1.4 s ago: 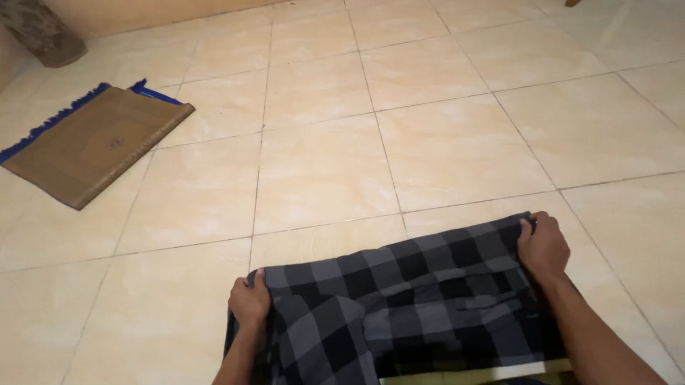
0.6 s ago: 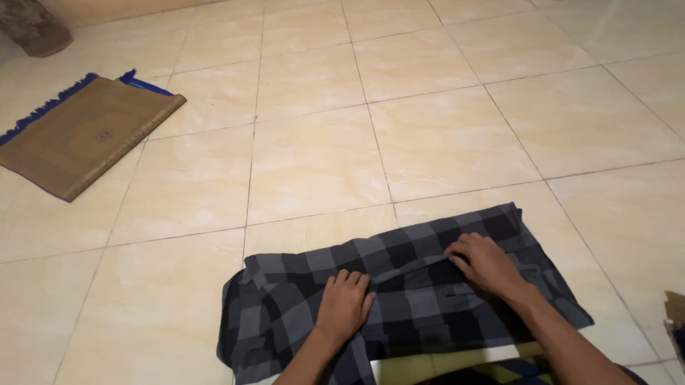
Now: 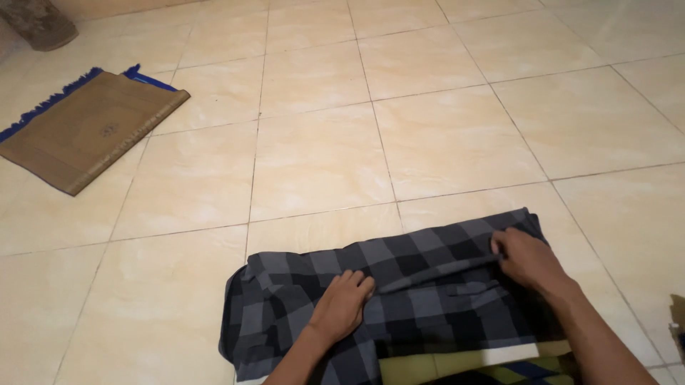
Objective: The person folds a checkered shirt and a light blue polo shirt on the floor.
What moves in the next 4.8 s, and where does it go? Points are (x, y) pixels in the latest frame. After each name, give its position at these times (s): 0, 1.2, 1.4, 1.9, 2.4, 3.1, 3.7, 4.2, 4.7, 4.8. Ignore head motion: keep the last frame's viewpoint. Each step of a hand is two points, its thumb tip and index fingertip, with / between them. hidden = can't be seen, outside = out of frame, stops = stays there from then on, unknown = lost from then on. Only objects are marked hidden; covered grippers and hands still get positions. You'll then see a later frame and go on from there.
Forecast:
black and gray checkered shirt: (405, 294) (402, 292) (404, 290) (405, 289) (403, 286) (406, 292) (403, 298) (404, 299) (400, 285) (395, 278)
left hand: (364, 294)/(368, 286) (259, 257)/(245, 256) (270, 264)/(247, 246) (272, 269)/(255, 246) (376, 273)/(366, 246) (294, 271)/(264, 252) (275, 374)/(264, 310) (267, 355)/(253, 310) (271, 358)/(270, 271) (274, 358)/(271, 271)
right hand: (503, 259)/(500, 250) (531, 226)/(540, 228) (532, 226)/(541, 228) (537, 227)/(545, 233) (400, 265)/(394, 241) (490, 242)/(515, 223) (401, 326)/(400, 285) (484, 357)/(473, 276) (521, 318)/(513, 249) (519, 309)/(509, 240)

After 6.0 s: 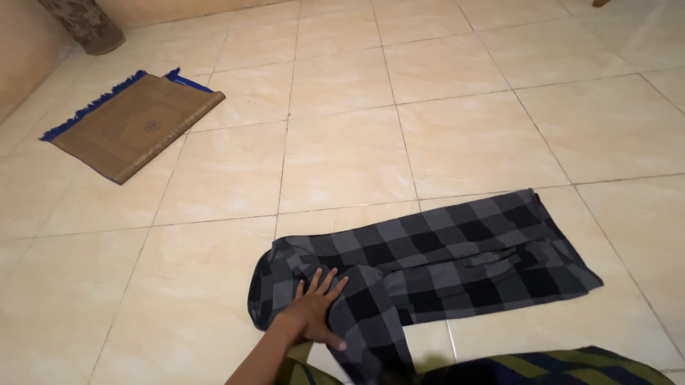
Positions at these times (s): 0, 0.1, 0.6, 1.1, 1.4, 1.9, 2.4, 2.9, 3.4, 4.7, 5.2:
left hand: (343, 347)/(345, 278) (349, 324)/(345, 282) (330, 268)/(323, 276) (327, 241)/(316, 242) (323, 250)/(315, 247) (395, 296)/(383, 282) (381, 283)/(369, 275) (332, 268)/(301, 244) (319, 254)/(286, 237) (326, 270)/(303, 252) (327, 260)/(302, 246)

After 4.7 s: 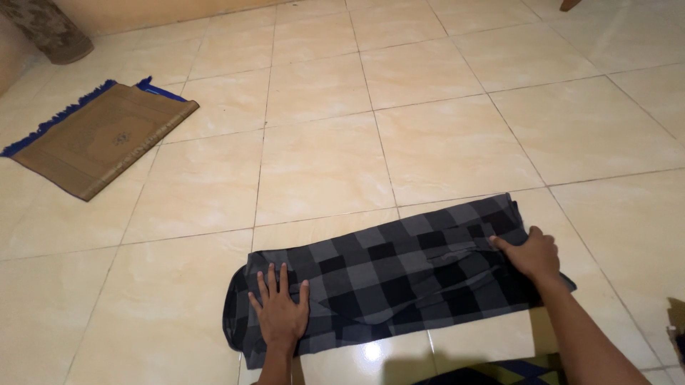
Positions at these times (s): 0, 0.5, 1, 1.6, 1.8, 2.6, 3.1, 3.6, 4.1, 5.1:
black and gray checkered shirt: (396, 278) (388, 284) (331, 297) (310, 305) (311, 305) (361, 302) stops
left hand: (306, 283)/(281, 265) (305, 273)/(279, 259) (337, 255)/(336, 256) (262, 288)/(265, 280) (261, 289)/(253, 277) (318, 282)/(309, 273) (338, 261)/(331, 263) (326, 261)/(317, 255) (326, 274)/(312, 283) (315, 284)/(305, 283)
right hand: (492, 241)/(532, 229) (484, 230)/(497, 204) (336, 316)/(326, 274) (371, 312)/(372, 270) (375, 310)/(383, 269) (431, 273)/(445, 255) (398, 289)/(395, 268) (399, 291)/(396, 269) (398, 288)/(396, 268) (428, 267)/(442, 255)

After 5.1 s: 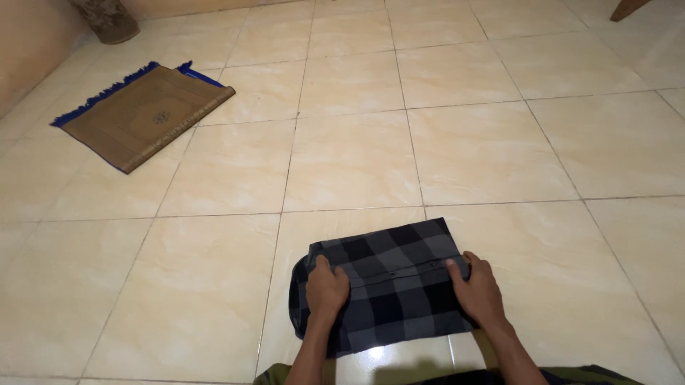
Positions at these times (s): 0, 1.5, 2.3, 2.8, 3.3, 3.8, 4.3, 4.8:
black and gray checkered shirt: (383, 289) (378, 287) (378, 288) (390, 252) (414, 261) (413, 263) (410, 275) (413, 280)
left hand: (340, 268)/(330, 266) (299, 237)/(296, 243) (348, 266)/(326, 249) (353, 236)/(384, 255) (371, 263)/(378, 263) (376, 306)/(359, 308) (369, 320)/(360, 326) (398, 307)/(389, 298)
right hand: (452, 262)/(466, 253) (441, 254)/(453, 256) (432, 262)/(454, 247) (432, 252)/(437, 229) (435, 338)/(419, 312) (464, 306)/(478, 301) (466, 327)/(477, 333) (445, 309)/(451, 299)

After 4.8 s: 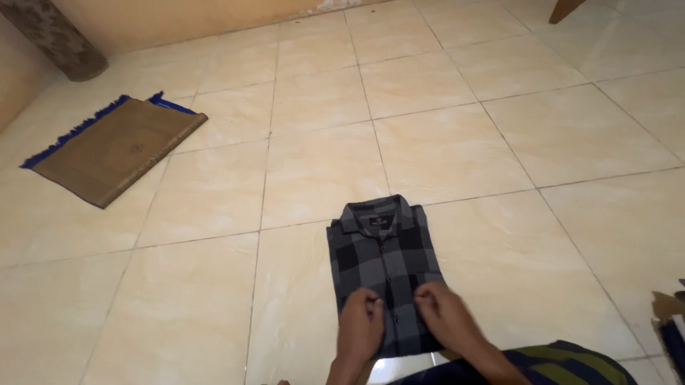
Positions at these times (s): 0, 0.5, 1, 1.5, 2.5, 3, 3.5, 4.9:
left hand: (374, 307)/(366, 299) (395, 301)/(391, 303) (393, 299)/(389, 298) (390, 295)/(384, 296) (376, 296)/(364, 295) (347, 319)/(342, 327) (341, 268)/(334, 280) (332, 242)/(322, 230)
right hand: (419, 303)/(424, 292) (409, 302)/(405, 293) (401, 302)/(397, 295) (406, 293)/(401, 297) (420, 289)/(423, 278) (435, 288)/(443, 288) (424, 245)/(427, 243) (404, 226)/(404, 207)

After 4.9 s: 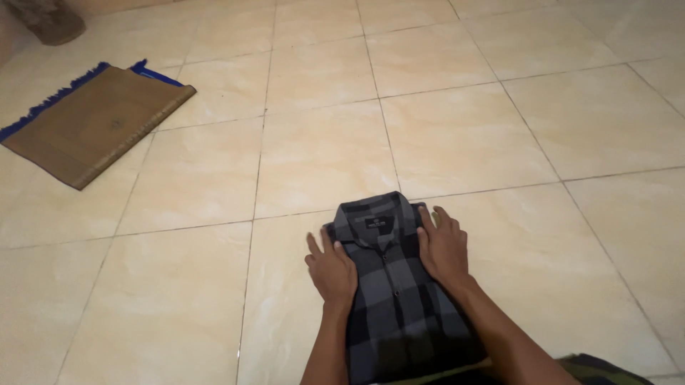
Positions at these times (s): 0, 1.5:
black and gray checkered shirt: (394, 289) (393, 311)
left hand: (339, 251)/(327, 236) (374, 377)/(347, 357)
right hand: (421, 235)/(421, 213) (437, 356)/(445, 312)

